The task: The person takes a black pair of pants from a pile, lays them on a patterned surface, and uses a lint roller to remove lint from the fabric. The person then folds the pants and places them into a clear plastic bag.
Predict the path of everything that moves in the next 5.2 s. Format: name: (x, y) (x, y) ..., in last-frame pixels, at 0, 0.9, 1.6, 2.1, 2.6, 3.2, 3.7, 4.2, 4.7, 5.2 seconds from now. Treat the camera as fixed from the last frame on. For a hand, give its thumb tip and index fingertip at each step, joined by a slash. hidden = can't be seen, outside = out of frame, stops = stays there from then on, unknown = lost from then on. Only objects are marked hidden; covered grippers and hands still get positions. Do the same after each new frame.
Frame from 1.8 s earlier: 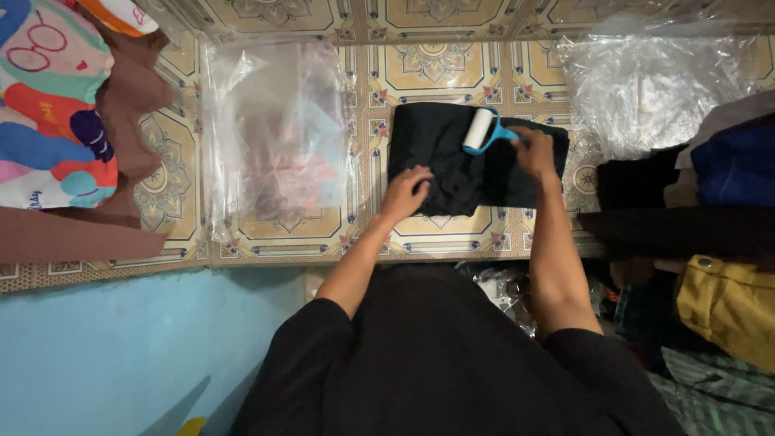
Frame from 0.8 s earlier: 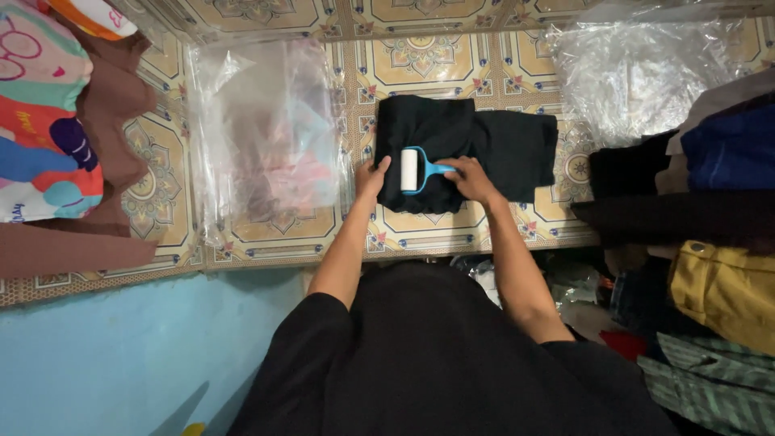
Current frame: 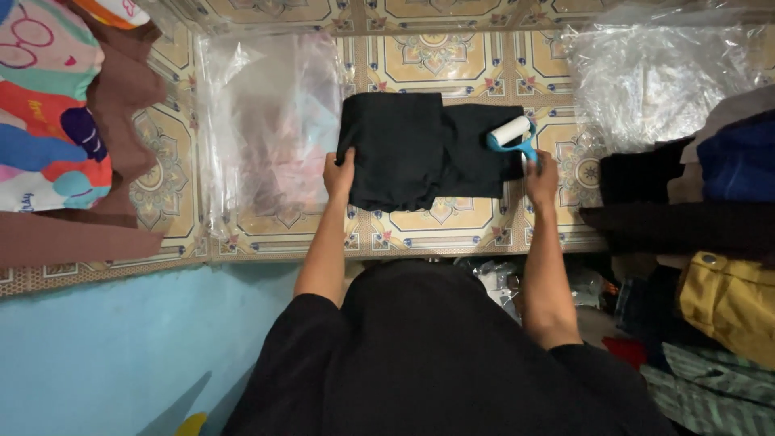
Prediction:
black pants: (421, 149) (432, 146) (443, 157) (443, 156) (441, 159) (452, 152) (458, 154) (445, 149) (436, 152) (414, 140)
blue and white lint roller: (515, 138) (526, 143) (432, 120) (473, 129) (430, 116) (472, 143) (482, 163) (413, 151) (497, 161) (503, 136)
left hand: (352, 150)/(343, 158) (472, 194)/(476, 182) (405, 168)/(387, 153) (406, 137)/(401, 149) (394, 149)/(388, 144) (371, 169)/(373, 162) (413, 172)/(402, 160) (377, 150)/(380, 142) (458, 213)/(442, 200) (387, 192)/(395, 173)
right hand: (531, 160)/(534, 149) (527, 169)/(533, 160) (454, 133)/(447, 118) (497, 148)/(490, 132) (451, 126)/(443, 112) (497, 150)/(489, 136) (509, 173)/(500, 159) (430, 169)/(426, 152) (511, 175)/(510, 160) (493, 162)/(510, 144)

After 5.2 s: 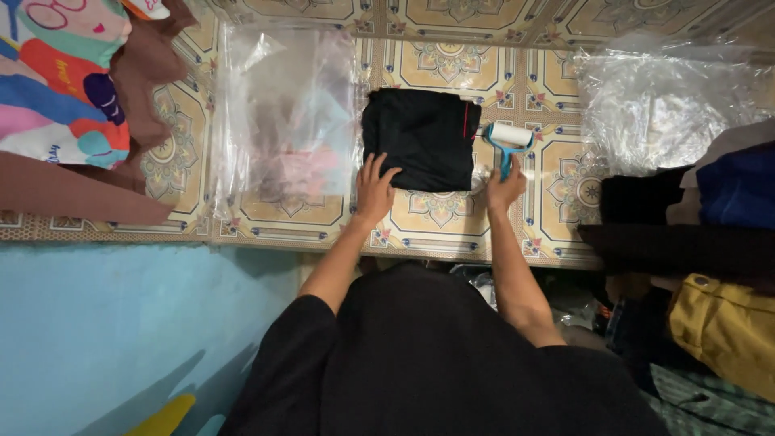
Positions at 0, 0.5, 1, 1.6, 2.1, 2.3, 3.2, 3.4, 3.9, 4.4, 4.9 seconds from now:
clear plastic bag: (291, 115) (291, 115) (291, 115) (289, 108) (286, 108) (283, 105) (396, 102) (405, 115) (405, 122) (411, 108) (414, 118)
left hand: (389, 188)/(398, 169) (383, 178)/(387, 167) (313, 163)/(309, 150) (286, 147)/(283, 138) (283, 144)/(281, 146) (277, 134)/(277, 134) (378, 141)/(375, 141) (404, 135)/(390, 136) (430, 148)/(426, 143) (440, 126)/(429, 127) (351, 75)/(353, 77)
right hand: (496, 169)/(514, 153) (416, 174)/(424, 151) (363, 165)/(360, 144) (307, 158)/(294, 140) (303, 152)/(294, 136) (297, 136)/(299, 125) (446, 84)/(446, 82) (468, 122)/(473, 116) (453, 128)/(461, 115) (452, 123)/(479, 111) (479, 127)/(480, 123)

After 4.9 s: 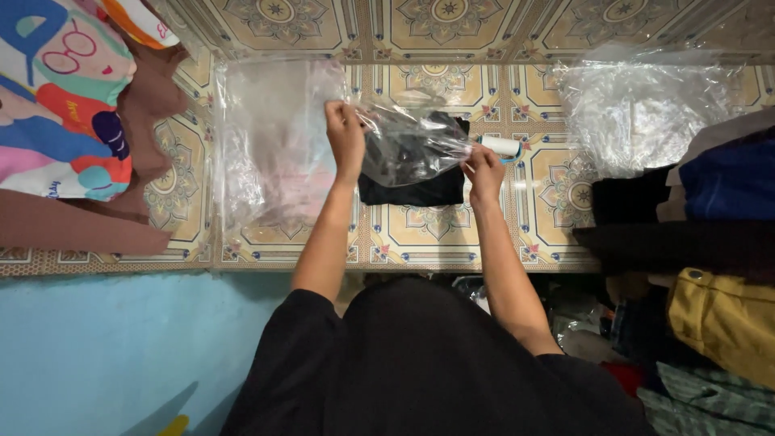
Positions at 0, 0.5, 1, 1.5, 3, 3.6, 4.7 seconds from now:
black pants: (414, 160) (414, 160) (405, 162) (408, 173) (427, 162) (466, 143) (425, 173)
clear plastic bag: (409, 143) (410, 152) (380, 148) (377, 153) (350, 134) (358, 136) (402, 145)
left hand: (347, 107)/(349, 109) (382, 130)/(385, 124) (339, 128)/(342, 120) (337, 135)/(352, 130) (325, 150)/(336, 126) (359, 147)/(370, 126) (401, 149)/(421, 139)
right hand: (473, 148)/(474, 143) (441, 154)/(447, 139) (426, 194)/(447, 163) (420, 164)/(435, 125) (404, 200)/(433, 144) (454, 169)/(485, 142) (423, 192)/(423, 149)

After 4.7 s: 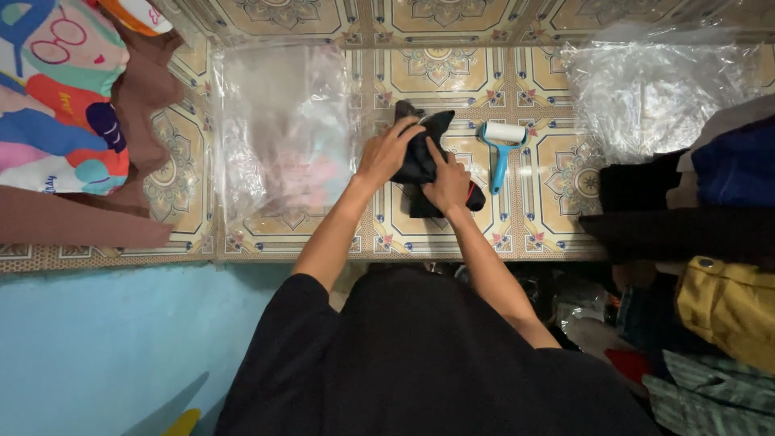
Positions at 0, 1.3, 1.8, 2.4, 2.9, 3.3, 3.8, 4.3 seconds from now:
black pants: (430, 163) (445, 137) (422, 140) (436, 120) (436, 137) (437, 142) (433, 137) (419, 125)
clear plastic bag: (406, 136) (430, 103) (416, 109) (436, 87) (439, 109) (437, 132) (432, 140) (417, 132)
left hand: (405, 139)/(425, 129) (392, 164)/(398, 144) (461, 148)/(462, 141) (402, 115)/(405, 114) (389, 159)/(374, 151) (394, 172)/(381, 162) (376, 172)/(379, 172) (360, 167)/(349, 164)
right hand: (428, 183)/(428, 139) (443, 147)/(466, 131) (426, 152)/(439, 136) (431, 151)/(453, 131) (435, 138)/(472, 125) (470, 151)/(494, 138) (416, 184)/(411, 147) (419, 175)/(433, 132)

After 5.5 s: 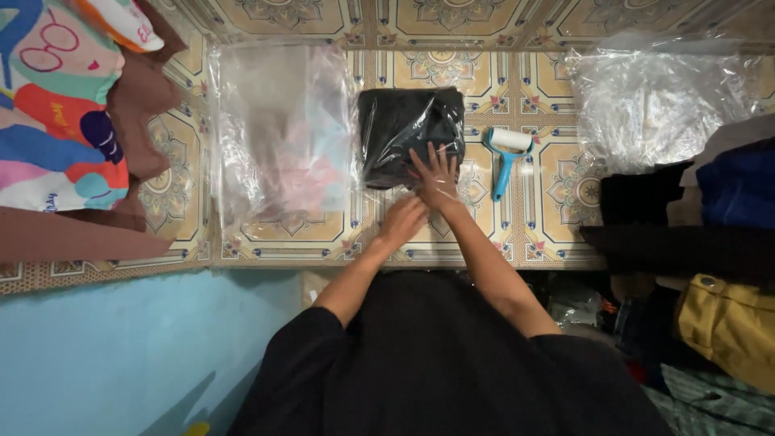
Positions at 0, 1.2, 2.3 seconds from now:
black pants: (412, 137) (413, 150) (501, 260)
clear plastic bag: (412, 145) (413, 157) (493, 264)
left hand: (428, 216)/(428, 208) (393, 174)/(386, 152) (474, 243)/(474, 222)
right hand: (419, 189)/(408, 150) (432, 166)/(452, 141) (511, 279)/(523, 283)

